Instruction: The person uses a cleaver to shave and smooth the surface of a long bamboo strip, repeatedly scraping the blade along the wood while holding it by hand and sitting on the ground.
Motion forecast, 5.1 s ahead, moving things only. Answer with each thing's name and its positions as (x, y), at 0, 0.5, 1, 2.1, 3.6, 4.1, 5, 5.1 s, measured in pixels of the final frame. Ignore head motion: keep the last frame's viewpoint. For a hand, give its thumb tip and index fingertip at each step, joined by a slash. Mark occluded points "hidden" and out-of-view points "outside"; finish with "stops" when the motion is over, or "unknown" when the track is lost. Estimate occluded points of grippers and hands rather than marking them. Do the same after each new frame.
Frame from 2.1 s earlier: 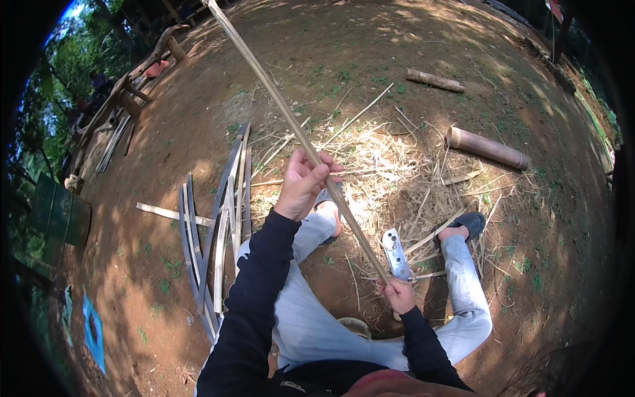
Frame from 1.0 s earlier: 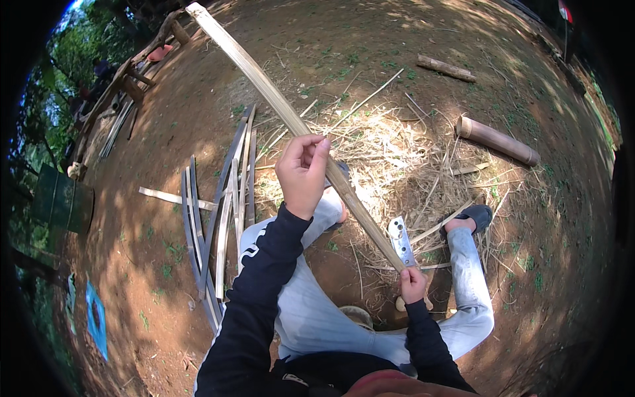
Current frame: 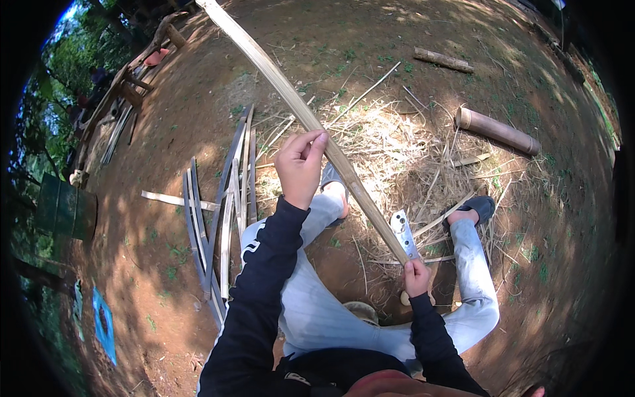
long pale bamboo strip: (325, 145) (372, 132) (315, 157) (173, 148) (318, 182) stops
cleaver with perforated blade: (407, 245) (407, 245) (407, 245) (420, 251) (424, 257) (416, 250) (425, 217) (441, 210)
long pale bamboo strip: (179, 200) (179, 200) (179, 200) (179, 200) (182, 196) (162, 178) (373, 67) (406, 124)
left hand: (326, 139)/(323, 132) (368, 199)/(367, 200) (374, 181)/(379, 167) (98, 155)/(89, 153) (218, 208)/(218, 215) (181, 176)/(184, 177) (273, 172)/(258, 166) (269, 179)/(261, 168)
right hand: (408, 262)/(407, 269) (414, 256)/(407, 264) (387, 264)/(378, 275) (415, 277)/(423, 273) (419, 293)/(430, 287) (406, 282)/(415, 276) (411, 246)/(421, 243) (427, 240)/(438, 237)

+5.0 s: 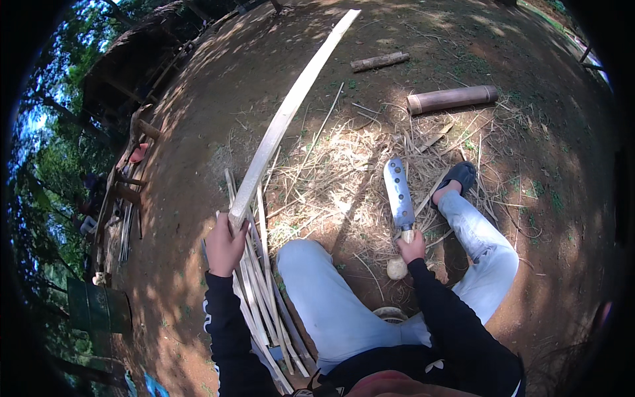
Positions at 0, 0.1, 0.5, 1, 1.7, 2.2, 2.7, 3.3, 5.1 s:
cleaver with perforated blade: (402, 210) (412, 197) (465, 185) (463, 227) (381, 236) (371, 253) (352, 296) (335, 309) (363, 267)
long pale bamboo strip: (285, 114) (330, 146) (362, 213) (301, 227) (398, 220) (379, 229) (371, 239) (358, 229) (360, 209)
left hand: (243, 225)/(231, 224) (239, 230)/(230, 224) (259, 252)/(239, 223) (106, 146)/(123, 126) (270, 349)/(295, 336) (294, 353)/(310, 357) (284, 356)/(299, 364) (302, 358)/(313, 370) (301, 343)/(303, 363)
right hand: (400, 240)/(409, 234) (410, 229)/(420, 222) (442, 218)/(453, 208) (449, 255)/(446, 243) (396, 272)/(400, 259) (401, 276)/(401, 262) (383, 298)/(391, 280) (382, 308)/(385, 291) (404, 285)/(401, 271)

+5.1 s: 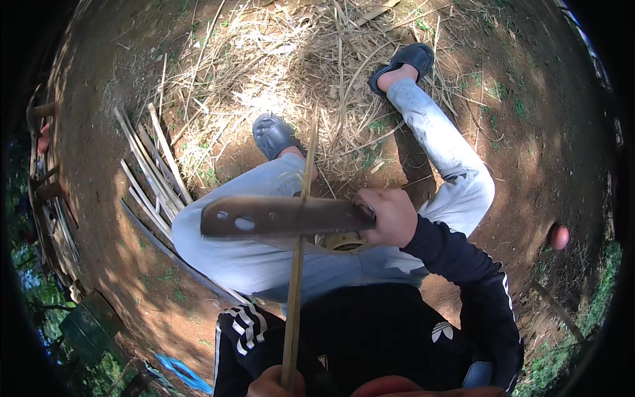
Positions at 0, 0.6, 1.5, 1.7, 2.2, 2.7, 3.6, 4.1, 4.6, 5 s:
cleaver with perforated blade: (308, 216) (302, 296) (322, 152) (368, 137) (355, 161) stops
long pale bamboo strip: (299, 248) (305, 235) (312, 260) (317, 275) (194, 384) (206, 378) (272, 381) (452, 200) (434, 211) (420, 220)
small black earbud: hidden hidden hidden hidden hidden hidden (310, 361) (552, 159) (552, 172) (543, 184)
right hand: (367, 225)/(362, 207) (357, 241)/(356, 223) (351, 171)/(357, 162) (377, 155)/(387, 151) unknown

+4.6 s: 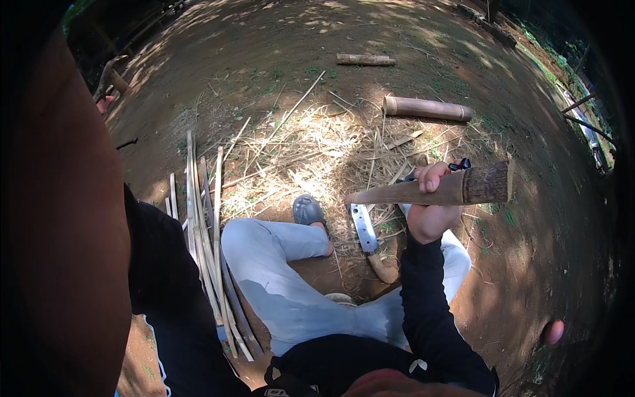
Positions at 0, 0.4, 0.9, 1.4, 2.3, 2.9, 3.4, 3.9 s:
long pale bamboo strip: (412, 193) (406, 197) (404, 199) (393, 199) (359, 224) (357, 227) stops
small black earbud: (460, 165) (455, 168) (462, 170) (444, 170) (391, 190) (381, 194) stops
right hand: (458, 176)/(452, 164) (454, 181)/(440, 181) (455, 181)/(443, 187) (447, 181)/(434, 185) (390, 206)/(391, 173) (372, 214)/(383, 180) (376, 210)/(380, 185) (375, 214)/(382, 177)

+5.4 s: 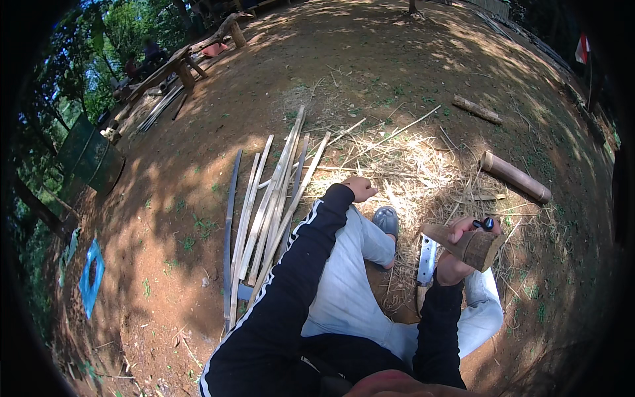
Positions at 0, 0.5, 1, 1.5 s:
long pale bamboo strip: (454, 241) (454, 242) (458, 234) (429, 186)
small black earbud: (484, 224) (484, 226) (484, 214) (468, 187)
left hand: (377, 190)/(366, 192) (377, 191)/(367, 192) (407, 223)/(414, 193) (439, 207)/(443, 199)
right hand: (484, 237)/(484, 217) (483, 237)/(483, 220) (474, 221)/(481, 206) (468, 194)/(469, 186)

